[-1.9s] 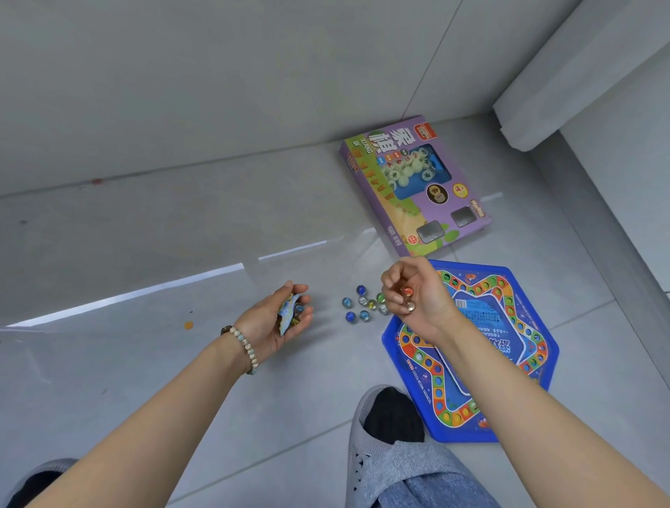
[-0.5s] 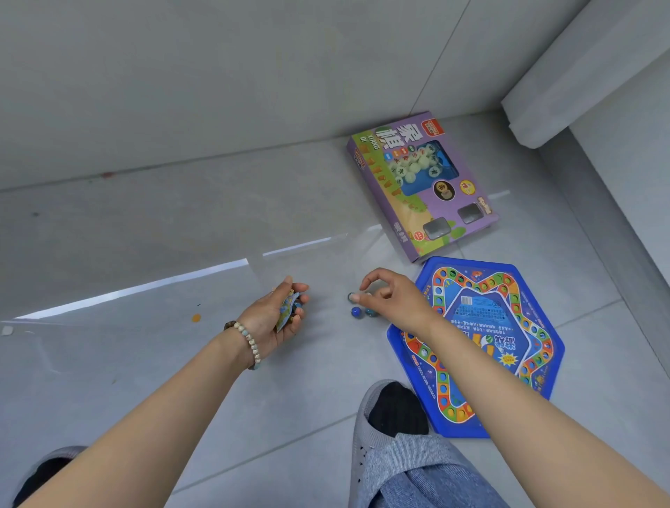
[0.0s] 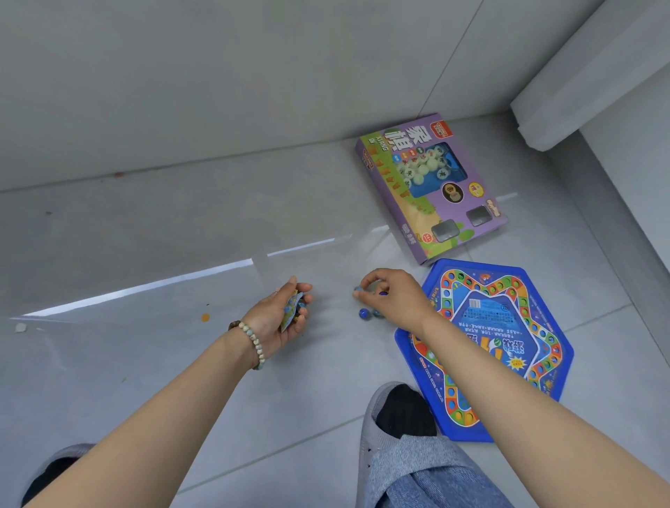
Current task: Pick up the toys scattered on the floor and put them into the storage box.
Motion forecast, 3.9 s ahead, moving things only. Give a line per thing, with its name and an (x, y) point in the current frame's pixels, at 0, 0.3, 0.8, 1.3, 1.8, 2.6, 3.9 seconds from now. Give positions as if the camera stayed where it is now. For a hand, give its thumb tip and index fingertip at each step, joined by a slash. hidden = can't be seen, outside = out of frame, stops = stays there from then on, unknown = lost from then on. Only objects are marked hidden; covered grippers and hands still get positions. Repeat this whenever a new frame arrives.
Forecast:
handful of marbles and flat toy piece: (293, 309) (230, 282) hidden outside hidden hidden hidden
handful of red and blue marbles: (379, 290) (338, 237) hidden outside hidden hidden hidden
handful of blue and green marbles: (370, 313) (370, 313) (370, 313) (370, 313) (370, 313) (370, 313) (336, 288)
left hand: (295, 276)/(310, 288) (233, 243)/(244, 266) unknown
right hand: (353, 290)/(361, 290) (316, 202)/(314, 227) unknown

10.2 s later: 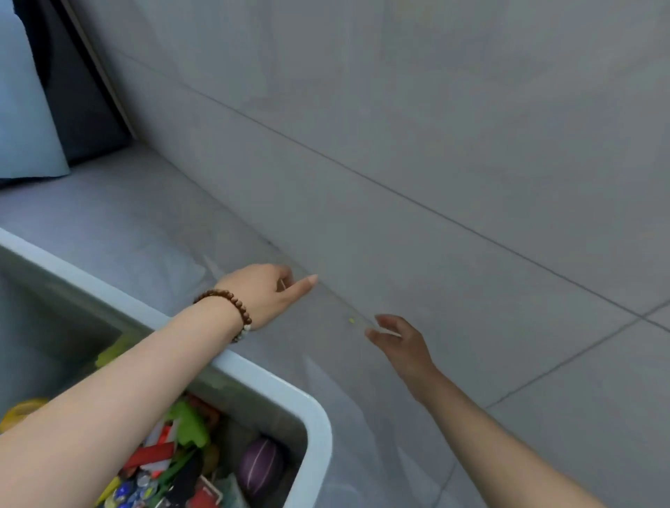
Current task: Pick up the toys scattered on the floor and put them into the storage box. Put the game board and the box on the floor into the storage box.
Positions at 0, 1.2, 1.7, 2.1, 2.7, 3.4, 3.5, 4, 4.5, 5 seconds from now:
gray-green plastic storage box: (126, 419) (126, 414) (126, 414) (143, 404) (329, 403) (515, 493) (504, 484) (407, 381) stops
yellowish glass marble: (352, 320) (392, 329) hidden hidden hidden hidden hidden hidden hidden hidden
left hand: (319, 272)/(292, 293) (323, 275)/(295, 274) outside unknown
right hand: (366, 328)/(374, 318) (389, 312)/(394, 318) outside outside outside unknown

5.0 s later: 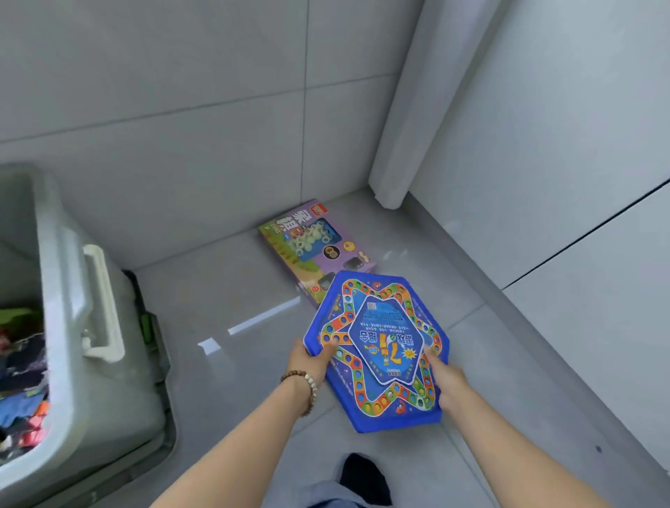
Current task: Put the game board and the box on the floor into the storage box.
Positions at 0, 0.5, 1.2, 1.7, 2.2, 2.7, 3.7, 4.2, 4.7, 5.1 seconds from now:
blue hexagonal game board: (379, 348) (122, 161) outside outside stops
purple chess game box: (314, 248) (314, 248) (314, 248) (314, 248) (314, 248) (319, 259) (212, 157) outside (367, 375) (367, 375)
left hand: (337, 338)/(320, 343) outside outside outside (207, 196)/(185, 181) (302, 260)/(297, 271) outside outside outside outside
right hand: (418, 346)/(418, 359) (193, 138)/(237, 136) outside/(4, 363) outside/(28, 240) (338, 205)/(363, 193) (358, 260)/(384, 263) (288, 55)/(285, 59) outside outside outside/(59, 228)

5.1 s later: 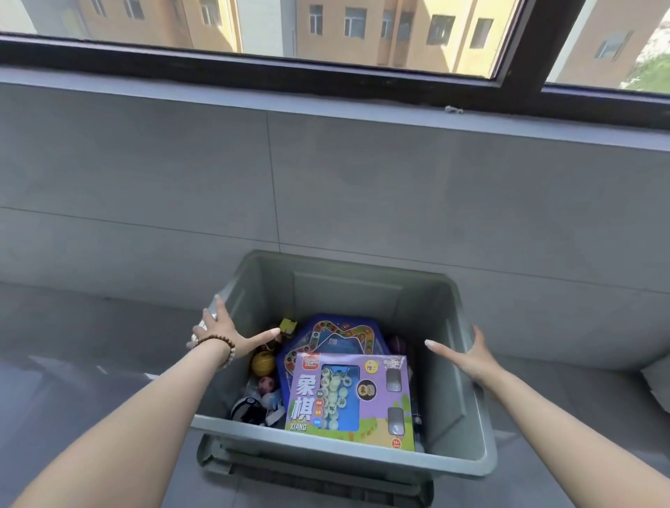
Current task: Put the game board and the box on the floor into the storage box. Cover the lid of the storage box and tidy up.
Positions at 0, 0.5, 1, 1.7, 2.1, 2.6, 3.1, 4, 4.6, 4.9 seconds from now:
gray-green plastic storage box: (335, 372) (337, 364) (403, 377) outside outside outside outside stops
small green block: hidden hidden hidden hidden hidden hidden (421, 391) (421, 391) (423, 387) (412, 377)
left hand: (279, 330)/(216, 295) (264, 318)/(208, 299) (322, 286)/(248, 292) (664, 424)/(524, 382) (651, 434)/(531, 391) (664, 451)/(552, 382) (407, 343)/(366, 312) (288, 387)/(257, 371) (339, 394)/(312, 373) (344, 395)/(317, 374)
right hand: (427, 345)/(472, 325) (424, 331)/(464, 328) (556, 351)/(571, 357) outside outside outside (543, 386)/(565, 354) (408, 392)/(423, 387) (415, 382)/(421, 387) (414, 365)/(415, 371)

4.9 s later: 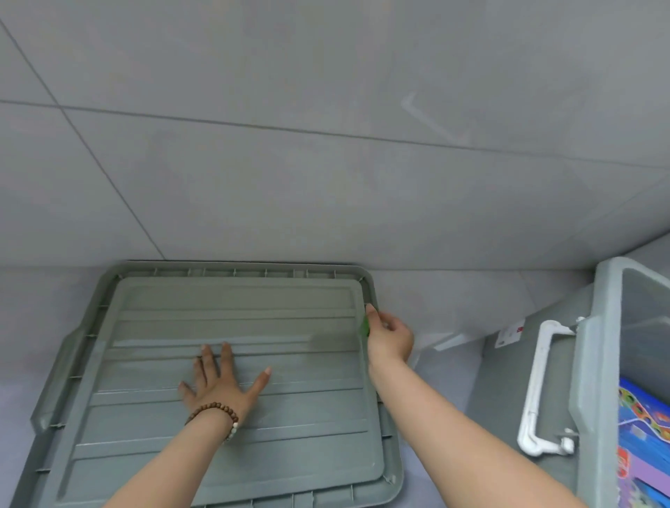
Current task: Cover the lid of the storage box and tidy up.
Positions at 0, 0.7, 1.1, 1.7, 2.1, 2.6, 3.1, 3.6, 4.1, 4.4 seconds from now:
gray-green storage box lid: (225, 382) (225, 382) (225, 382) (225, 382) (237, 388) (235, 393) (243, 401) (260, 353) (221, 322) hidden
small green block: (366, 326) outside outside hidden hidden hidden hidden hidden hidden hidden
left hand: (268, 366)/(225, 339) outside (601, 455)/(580, 366) (151, 401)/(101, 359) (142, 425)/(71, 386) (143, 449)/(33, 427) outside outside outside unknown
right hand: (367, 307)/(368, 315) outside outside (324, 358)/(359, 342) (323, 380)/(373, 355) (355, 417)/(407, 418) (433, 352)/(433, 359) (550, 297)/(508, 300) outside/(537, 222) unknown

